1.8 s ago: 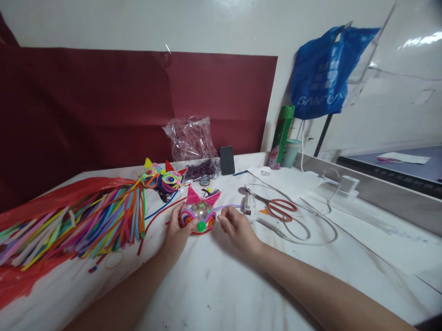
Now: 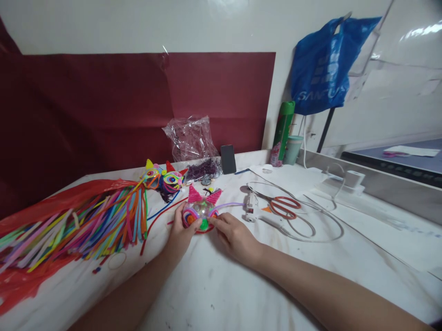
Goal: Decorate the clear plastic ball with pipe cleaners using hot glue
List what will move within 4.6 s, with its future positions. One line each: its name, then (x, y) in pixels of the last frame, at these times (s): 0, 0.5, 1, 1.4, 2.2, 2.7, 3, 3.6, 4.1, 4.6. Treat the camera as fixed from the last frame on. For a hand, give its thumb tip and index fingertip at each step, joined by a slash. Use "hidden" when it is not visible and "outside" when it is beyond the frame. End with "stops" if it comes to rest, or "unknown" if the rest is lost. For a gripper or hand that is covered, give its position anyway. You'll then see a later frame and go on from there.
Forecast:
left hand: (199, 217)/(188, 202) (202, 220)/(188, 201) (200, 220)/(186, 200) (200, 220)/(185, 199) (205, 224)/(190, 202) (203, 224)/(192, 203) (201, 225)/(192, 203) (204, 225)/(191, 202) (207, 229)/(190, 203) (203, 225)/(190, 203)
right hand: (219, 230)/(205, 221) (218, 232)/(204, 223) (219, 223)/(218, 222) (221, 216)/(226, 226) (214, 224)/(214, 216) stops

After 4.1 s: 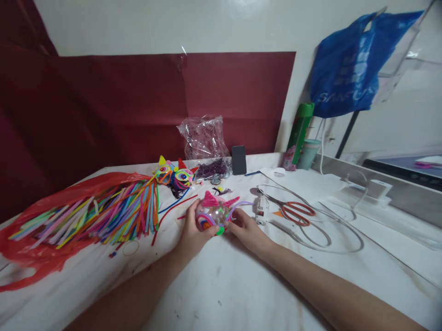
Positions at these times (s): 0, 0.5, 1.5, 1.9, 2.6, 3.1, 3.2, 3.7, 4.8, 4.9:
clear plastic ball decorated with pink ears and pipe cleaners: (215, 214) (211, 212) (215, 216) (216, 216) (235, 208) (234, 210) (233, 210) (230, 212) (214, 222) (214, 220)
light purple pipe cleaner: (233, 208) (229, 207) (235, 210) (236, 208) hidden hidden hidden hidden (240, 219) (241, 218)
left hand: (216, 226)/(200, 199) (213, 222)/(201, 199) (213, 221)/(204, 203) (210, 216)/(207, 203) (217, 237)/(213, 214) (219, 239)/(216, 216) (218, 237)/(215, 215) (216, 236)/(218, 217) (213, 220)/(203, 205) (211, 218)/(201, 205)
right hand: (224, 222)/(224, 215) (224, 220)/(224, 212) (223, 224)/(226, 204) (220, 228)/(226, 203) (253, 197)/(233, 198) (254, 197)/(232, 198) (252, 197)/(232, 198) (248, 200)/(231, 201) (215, 241)/(223, 205) (215, 238)/(223, 205)

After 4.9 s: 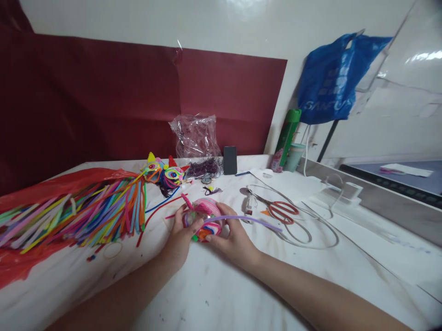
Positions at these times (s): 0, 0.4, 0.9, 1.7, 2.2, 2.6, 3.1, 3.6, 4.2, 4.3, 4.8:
clear plastic ball decorated with pink ears and pipe cleaners: (204, 220) (203, 218) (203, 219) (203, 215) (202, 217) (202, 218) (201, 217) (199, 213) (190, 210) stops
light purple pipe cleaner: (231, 217) (228, 214) (220, 218) (212, 218) (210, 220) (213, 221) (212, 219) (218, 206) (211, 195) (213, 192) (212, 196)
white hot glue gun: (249, 204) (249, 204) (249, 204) (249, 204) (249, 204) (249, 204) (249, 204) (252, 202) (251, 193) (266, 181) (229, 221)
left hand: (202, 218)/(191, 204) (199, 214)/(191, 203) (202, 216)/(192, 202) (202, 219)/(190, 202) (202, 217)/(191, 203) (201, 216)/(190, 201) (202, 213)/(191, 202) (192, 207)/(189, 201) (181, 205)/(181, 202) (180, 205)/(180, 201) (185, 206)/(180, 202)
right hand: (205, 238)/(214, 204) (213, 228)/(215, 204) (226, 214)/(224, 212) (222, 222)/(215, 223) (219, 226)/(213, 227) (218, 226)/(213, 225) (221, 219)/(216, 220) (257, 200)/(255, 197) (259, 206)/(257, 205) (263, 194)/(260, 195) (230, 235)/(228, 239)

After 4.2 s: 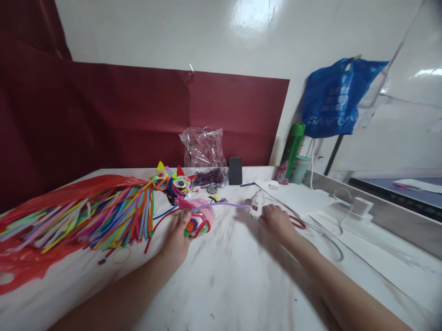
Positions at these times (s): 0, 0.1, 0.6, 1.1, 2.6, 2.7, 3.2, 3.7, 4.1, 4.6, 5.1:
white hot glue gun: (257, 204) (272, 193) (235, 230) (230, 229) (231, 231) (231, 231) (232, 229) (233, 228) (232, 230) (232, 230) (235, 228)
right hand: (265, 218)/(264, 217) (270, 206)/(267, 207) (237, 244)/(235, 248) (234, 246)/(236, 251) (236, 247)/(238, 252) stops

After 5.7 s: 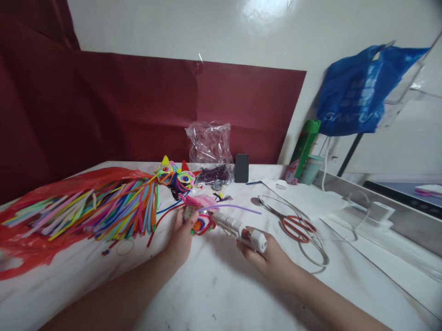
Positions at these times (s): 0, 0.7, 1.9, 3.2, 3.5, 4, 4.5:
white hot glue gun: (240, 230) (240, 230) (238, 233) (240, 232) (242, 230) (242, 229) (258, 208)
right hand: (243, 247)/(245, 251) (242, 247)/(245, 252) (241, 250)/(244, 255) (242, 249)/(245, 252) (244, 247)/(245, 251) (244, 246)/(245, 251) (260, 220)/(261, 222)

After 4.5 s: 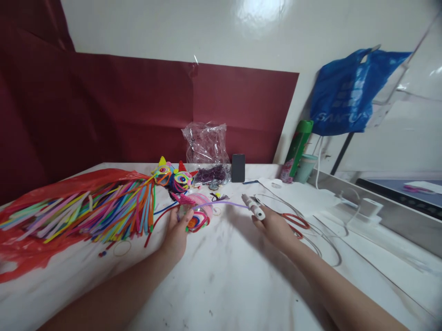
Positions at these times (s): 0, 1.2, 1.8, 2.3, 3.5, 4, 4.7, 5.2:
clear plastic ball decorated with pink ears and pipe cleaners: (195, 212) (212, 224) (214, 223) hidden (213, 223) (216, 223) (212, 226) (216, 228)
light purple pipe cleaner: (220, 203) (223, 230) (225, 227) (224, 228) (221, 237) (224, 238) (235, 250) (240, 237)
left hand: (192, 209)/(186, 204) (211, 224)/(200, 209) (214, 227)/(201, 208) unknown
right hand: (256, 218)/(256, 220) (234, 237)/(224, 237) (237, 233)/(229, 235) (233, 237)/(226, 239) (227, 241)/(230, 244) (229, 244)/(233, 253) (232, 239)/(229, 239) (231, 238)/(230, 243)

